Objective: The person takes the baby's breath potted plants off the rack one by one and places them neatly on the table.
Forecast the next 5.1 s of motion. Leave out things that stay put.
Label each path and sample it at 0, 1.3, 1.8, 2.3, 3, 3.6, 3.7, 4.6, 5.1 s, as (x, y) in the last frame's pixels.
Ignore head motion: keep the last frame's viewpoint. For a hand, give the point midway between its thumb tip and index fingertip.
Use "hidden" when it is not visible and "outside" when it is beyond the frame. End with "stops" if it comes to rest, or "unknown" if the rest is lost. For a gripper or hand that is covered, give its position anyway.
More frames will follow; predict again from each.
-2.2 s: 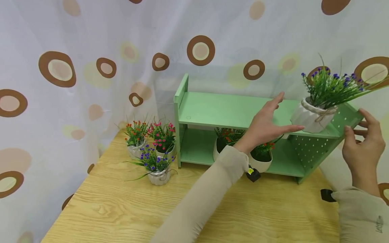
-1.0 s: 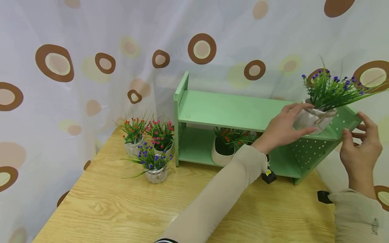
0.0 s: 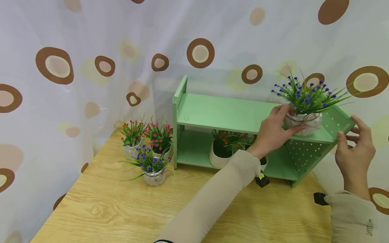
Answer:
purple baby's breath in white ribbed pot: (305, 113) (255, 106) (239, 109) (220, 114) (182, 121) (139, 128) (133, 129) (97, 142) (102, 148)
left hand: (300, 122) (253, 111) (236, 114) (218, 122) (184, 129) (146, 136) (139, 138) (103, 149) (107, 155)

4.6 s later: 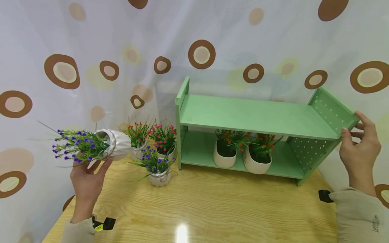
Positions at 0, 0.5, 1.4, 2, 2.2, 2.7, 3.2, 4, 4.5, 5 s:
purple baby's breath in white ribbed pot: (103, 144) (109, 150) (118, 158) (120, 164) (122, 165) (125, 167) (129, 167) stops
left hand: (109, 151) (113, 156) (121, 163) (124, 166) (127, 169) (131, 172) (134, 171) (135, 171) (134, 172) (128, 165)

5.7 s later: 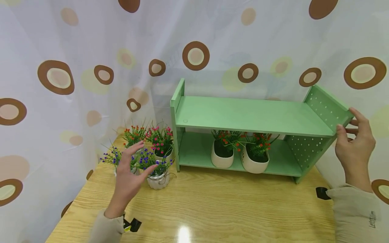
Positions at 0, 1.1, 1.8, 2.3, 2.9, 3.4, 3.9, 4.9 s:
orange baby's breath in cream oval pot: (223, 149) (223, 149) (224, 149) (217, 154) (203, 168) (196, 174) (193, 178) (192, 180)
left hand: (157, 154) (224, 146) (225, 147) (219, 153) (204, 166) (198, 172) (195, 176) (196, 178)

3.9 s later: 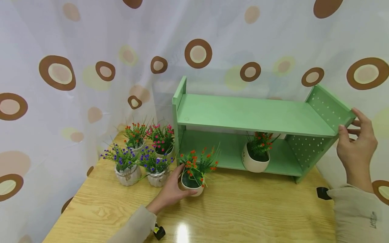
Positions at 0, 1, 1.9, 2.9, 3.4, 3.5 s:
left hand: (195, 174) (196, 176) (192, 153) (183, 98) (184, 102) (185, 103)

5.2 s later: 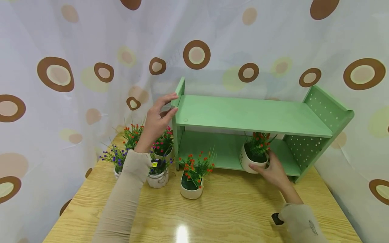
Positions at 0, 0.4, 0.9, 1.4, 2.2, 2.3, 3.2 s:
orange baby's breath in cream oval pot: (255, 153) (251, 159) (245, 164) (241, 173) (239, 183) stops
right hand: (260, 154) (255, 159) (249, 163) (247, 171) (244, 181) (244, 182) (243, 184)

